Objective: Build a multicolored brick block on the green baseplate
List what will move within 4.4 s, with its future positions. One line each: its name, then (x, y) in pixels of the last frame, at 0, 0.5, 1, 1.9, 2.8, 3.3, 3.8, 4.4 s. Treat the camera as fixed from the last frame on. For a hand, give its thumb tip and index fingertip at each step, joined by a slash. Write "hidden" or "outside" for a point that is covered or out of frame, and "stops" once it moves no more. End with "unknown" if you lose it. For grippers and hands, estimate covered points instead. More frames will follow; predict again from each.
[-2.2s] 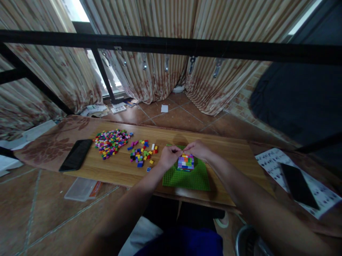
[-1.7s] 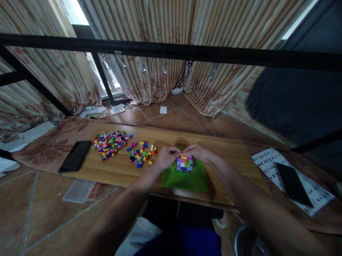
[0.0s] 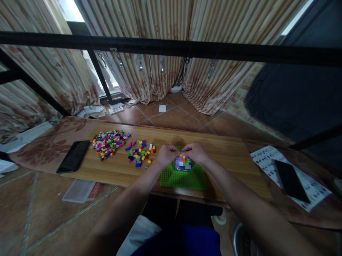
small yellow brick: (149, 161) (149, 161) (149, 161) (149, 161) (154, 171) (180, 156) stops
left hand: (179, 154)/(180, 154) (162, 145)/(173, 153) (167, 165)/(178, 170) (145, 183)/(145, 184) (130, 174)/(136, 171) (163, 161)/(164, 164) (179, 155)/(180, 156) (181, 156)/(181, 155)
right hand: (181, 155)/(181, 154) (185, 150)/(182, 150) (174, 181)/(168, 180) (155, 175)/(152, 173) (155, 172)/(152, 170) (184, 157)/(179, 157) (184, 157)/(177, 154) (184, 155)/(181, 153)

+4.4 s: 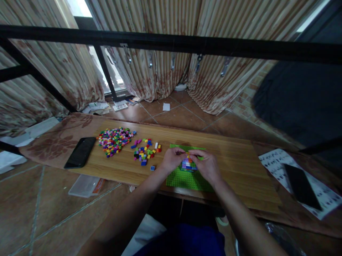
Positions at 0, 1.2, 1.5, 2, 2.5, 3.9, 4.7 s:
left hand: (187, 155)/(187, 155) (187, 157)/(187, 155) (182, 152)/(181, 153) (142, 174)/(144, 166) (137, 166)/(140, 153) (141, 157)/(143, 154) (138, 157)/(141, 153)
right hand: (191, 155)/(188, 153) (189, 155)/(187, 151) (196, 153)/(194, 150) (202, 178)/(203, 170) (193, 177)/(201, 167) (196, 174)/(196, 166) (156, 148)/(153, 148)

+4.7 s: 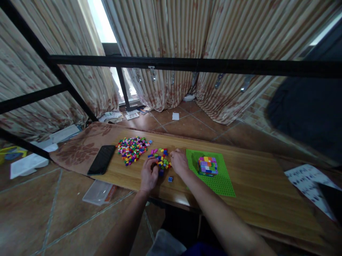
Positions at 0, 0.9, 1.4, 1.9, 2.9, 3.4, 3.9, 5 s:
small red brick: hidden (176, 164) (173, 166) (177, 170) (218, 167) (203, 154) stops
left hand: (156, 166)/(159, 162) (155, 167)/(159, 161) (153, 166)/(158, 162) (168, 169)/(168, 164) (199, 168)/(196, 167) (193, 162)/(190, 162) (192, 163)/(190, 162) (202, 158)/(204, 157)
right hand: (172, 157)/(169, 157) (177, 166)/(173, 161) (174, 168)/(173, 166) (179, 173)/(175, 171) (218, 167)/(216, 166) (204, 154)/(199, 156) (204, 156)/(199, 158) (210, 151)/(207, 152)

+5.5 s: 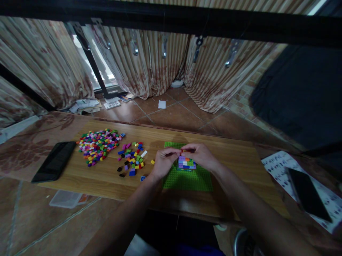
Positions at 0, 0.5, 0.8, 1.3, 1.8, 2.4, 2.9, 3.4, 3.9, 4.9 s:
square yellow brick: (152, 162) (152, 162) (152, 162) (152, 162) (152, 162) (165, 158) (177, 154) (179, 153) (180, 153) hidden
left hand: (180, 154)/(181, 153) (181, 152)/(180, 150) (181, 152)/(180, 151) (172, 150)/(172, 150) (138, 176)/(140, 172) (153, 163)/(156, 164) (177, 154)/(180, 154) (180, 155)/(178, 154) stops
right hand: (182, 154)/(180, 151) (181, 155)/(180, 151) (182, 156)/(180, 151) (188, 149)/(188, 147) (218, 180)/(217, 176) (216, 179)/(214, 175) (217, 178)/(213, 175) stops

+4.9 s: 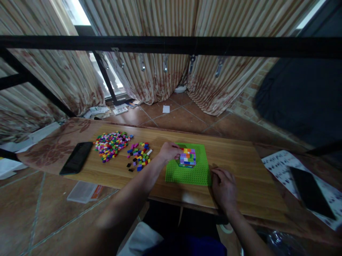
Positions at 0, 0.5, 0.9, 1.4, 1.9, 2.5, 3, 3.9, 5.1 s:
square blue brick: (148, 174) (148, 174) (148, 174) (148, 174) (161, 179) (196, 161) (195, 159) (194, 157) hidden
left hand: (184, 153)/(182, 151) (167, 160)/(166, 159) (142, 182)/(139, 175) (140, 181)/(141, 173) (141, 179)/(140, 173) stops
right hand: (215, 175)/(211, 172) (214, 177)/(210, 172) (212, 180)/(207, 172) (163, 185)/(160, 176) (161, 181)/(158, 176) (197, 161)/(197, 159) (196, 160)/(195, 158) (193, 159)/(194, 156) (210, 180)/(207, 176)

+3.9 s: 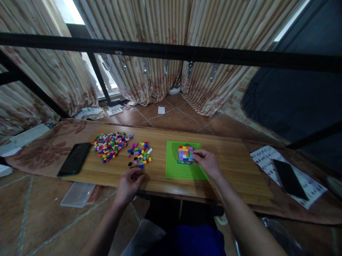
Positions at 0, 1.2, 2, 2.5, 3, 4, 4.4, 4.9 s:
small black brick: (132, 169) (132, 169) (132, 169) (132, 169) (132, 169) (160, 178) (159, 179) (157, 180)
left hand: (144, 176)/(142, 171) (144, 176)/(142, 171) (142, 179)/(142, 180) (132, 177)/(131, 177) (133, 171)/(133, 169) (160, 184)/(160, 175) (158, 184)/(159, 176) (155, 181)/(156, 178)
right hand: (192, 155)/(192, 153) (208, 173)/(205, 171) (207, 175)/(205, 172) stops

